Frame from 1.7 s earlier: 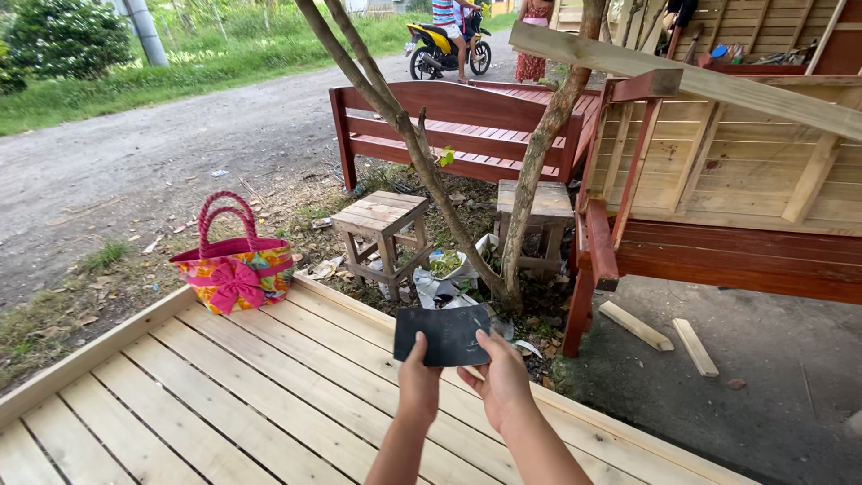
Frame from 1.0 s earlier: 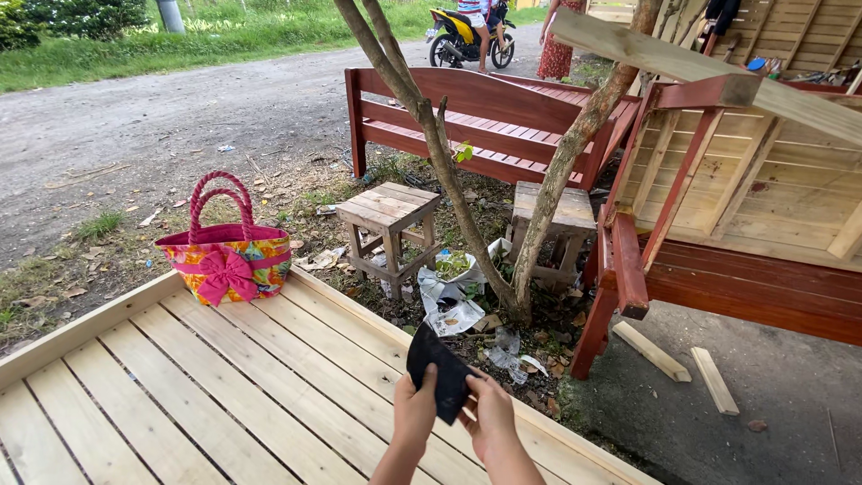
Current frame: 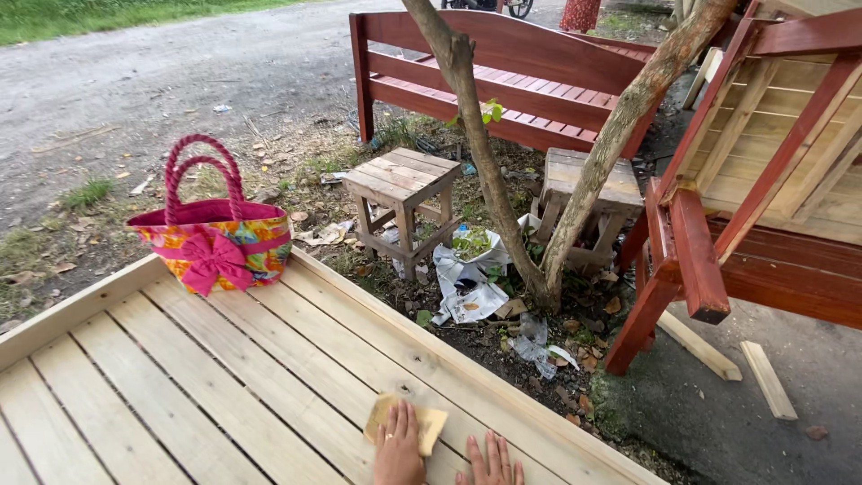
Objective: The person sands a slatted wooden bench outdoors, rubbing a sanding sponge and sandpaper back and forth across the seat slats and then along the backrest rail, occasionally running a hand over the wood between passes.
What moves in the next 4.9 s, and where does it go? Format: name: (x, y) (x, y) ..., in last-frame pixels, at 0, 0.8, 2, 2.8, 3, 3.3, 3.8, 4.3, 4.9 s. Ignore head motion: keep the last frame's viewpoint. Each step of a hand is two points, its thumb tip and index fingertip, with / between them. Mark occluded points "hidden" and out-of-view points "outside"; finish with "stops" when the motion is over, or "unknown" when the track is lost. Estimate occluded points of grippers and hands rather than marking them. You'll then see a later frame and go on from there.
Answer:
black sandpaper sheet with tan backing: (405, 424) (403, 376) outside outside outside (309, 401) outside (285, 402) (370, 476)
left hand: (417, 439)/(409, 396) (405, 390)/(406, 352) outside outside outside/(390, 471) (332, 408)/(317, 372) outside (317, 399)/(298, 374) outside/(383, 445)
right hand: (458, 472)/(471, 434) (470, 413)/(482, 369) (474, 481)/(472, 449) (473, 480)/(472, 455) (475, 479)/(472, 456) outside/(467, 457) (473, 478)/(472, 452) outside/(472, 454) (474, 475)/(482, 444)

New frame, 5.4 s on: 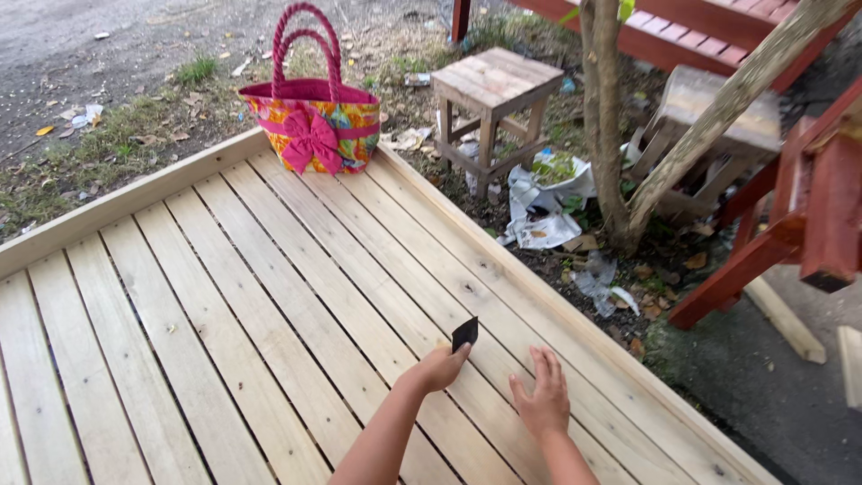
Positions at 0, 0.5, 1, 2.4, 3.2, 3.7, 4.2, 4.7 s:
black sandpaper sheet with tan backing: (465, 334) (519, 269) (573, 300) (503, 376) (476, 333) (485, 351) (478, 315) (546, 397)
left hand: (471, 344)/(461, 351) (521, 261)/(555, 241) (563, 287)/(577, 263) (457, 341)/(447, 310) (431, 321)/(396, 292) (416, 341)/(390, 313) (420, 347)/(394, 321) (421, 338)/(395, 310)
right hand: (513, 372)/(537, 340) (539, 286)/(525, 287) (591, 323)/(587, 332) (500, 366)/(516, 347) (469, 333)/(483, 296) (484, 364)/(486, 321) (468, 336)/(476, 301) (535, 388)/(535, 371)

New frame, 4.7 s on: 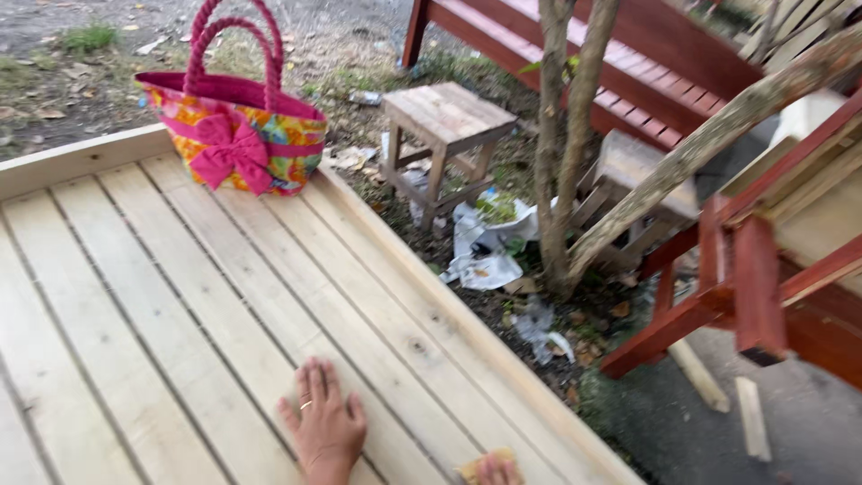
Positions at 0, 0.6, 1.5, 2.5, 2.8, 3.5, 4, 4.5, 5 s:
black sandpaper sheet with tan backing: (486, 466) (415, 337) (402, 348) (456, 426) (430, 388) (469, 461) (423, 347) (479, 340) (465, 337)
right hand: (474, 453)/(477, 437) (401, 363)/(407, 329) (394, 377)/(398, 340) (450, 458)/(452, 414) (423, 415)/(429, 375) outside/(462, 439) (411, 366)/(419, 330) (484, 348)/(477, 343) (474, 338)/(473, 348)

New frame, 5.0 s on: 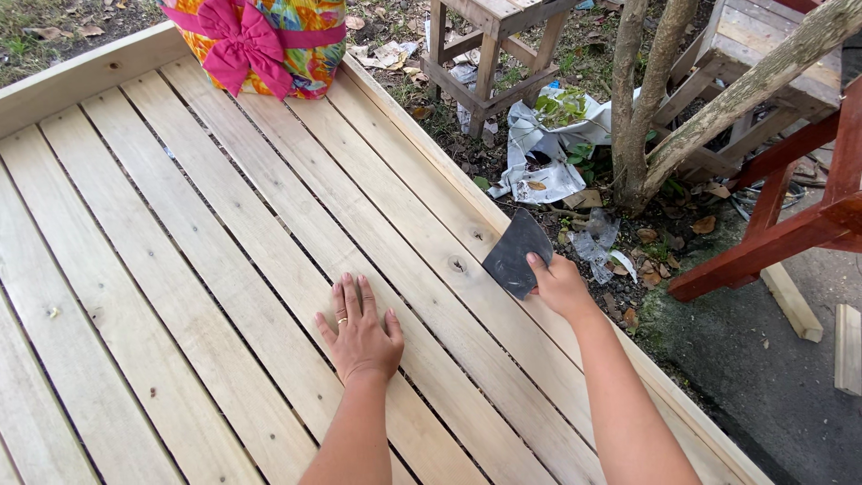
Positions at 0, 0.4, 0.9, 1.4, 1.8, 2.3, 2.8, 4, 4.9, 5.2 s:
black sandpaper sheet with tan backing: (519, 253) (478, 261) (476, 292) (492, 274) (478, 284) (467, 283) (463, 289) (472, 290) (484, 299) (478, 300)
right hand: (529, 254)/(527, 265) (487, 282)/(487, 262) (490, 294)/(479, 275) (501, 280)/(491, 258) (492, 285)/(490, 266) (495, 289)/(487, 268) (494, 296)/(484, 272) (498, 293)/(486, 274) (504, 299)/(494, 280) (499, 300)/(489, 280)

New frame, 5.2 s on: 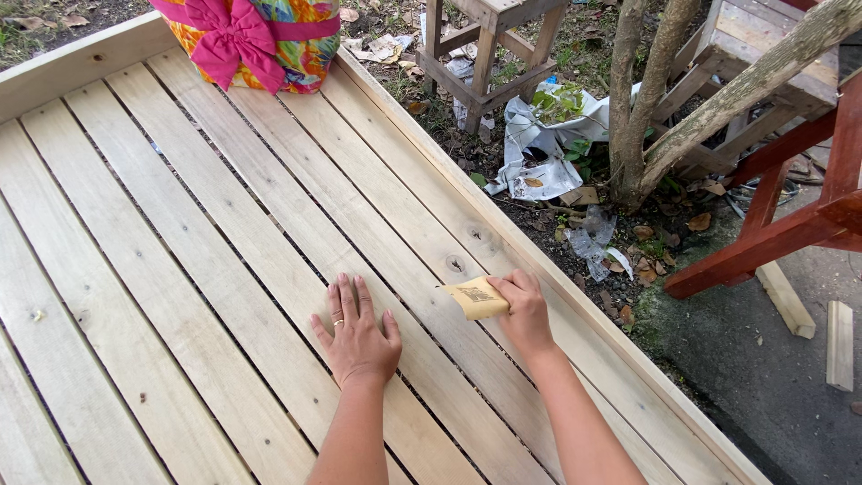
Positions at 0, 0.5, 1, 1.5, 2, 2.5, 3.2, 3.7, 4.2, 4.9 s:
black sandpaper sheet with tan backing: (475, 298) (464, 329) (473, 288) (525, 334) (446, 279) (510, 377) (458, 234) (546, 366) (574, 205) outside
left hand: (385, 314)/(356, 277) (385, 314)/(355, 276) (384, 316)/(355, 278) (384, 310)/(354, 276) (416, 344)/(373, 308) (416, 337)/(374, 301) (416, 341)/(374, 305) (418, 336)/(378, 300) (467, 231)/(444, 207) outside
right hand: (497, 298)/(487, 278) (491, 319)/(481, 299) (470, 312)/(479, 279) (523, 371)/(525, 337) (453, 307)/(457, 273) (520, 421)/(515, 375) (460, 258)/(456, 230) (551, 397)/(553, 360) (581, 240)/(570, 236) outside

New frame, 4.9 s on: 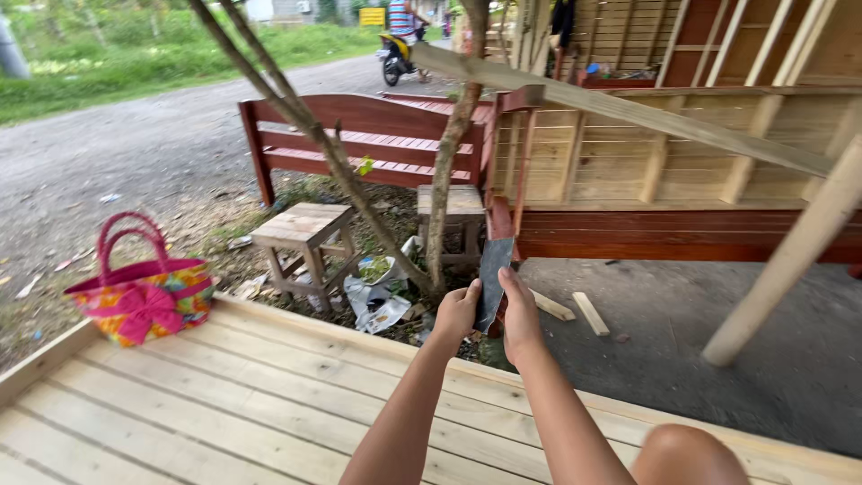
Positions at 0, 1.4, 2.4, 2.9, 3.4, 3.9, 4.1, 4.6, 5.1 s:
left hand: (476, 278)/(488, 300) outside unknown

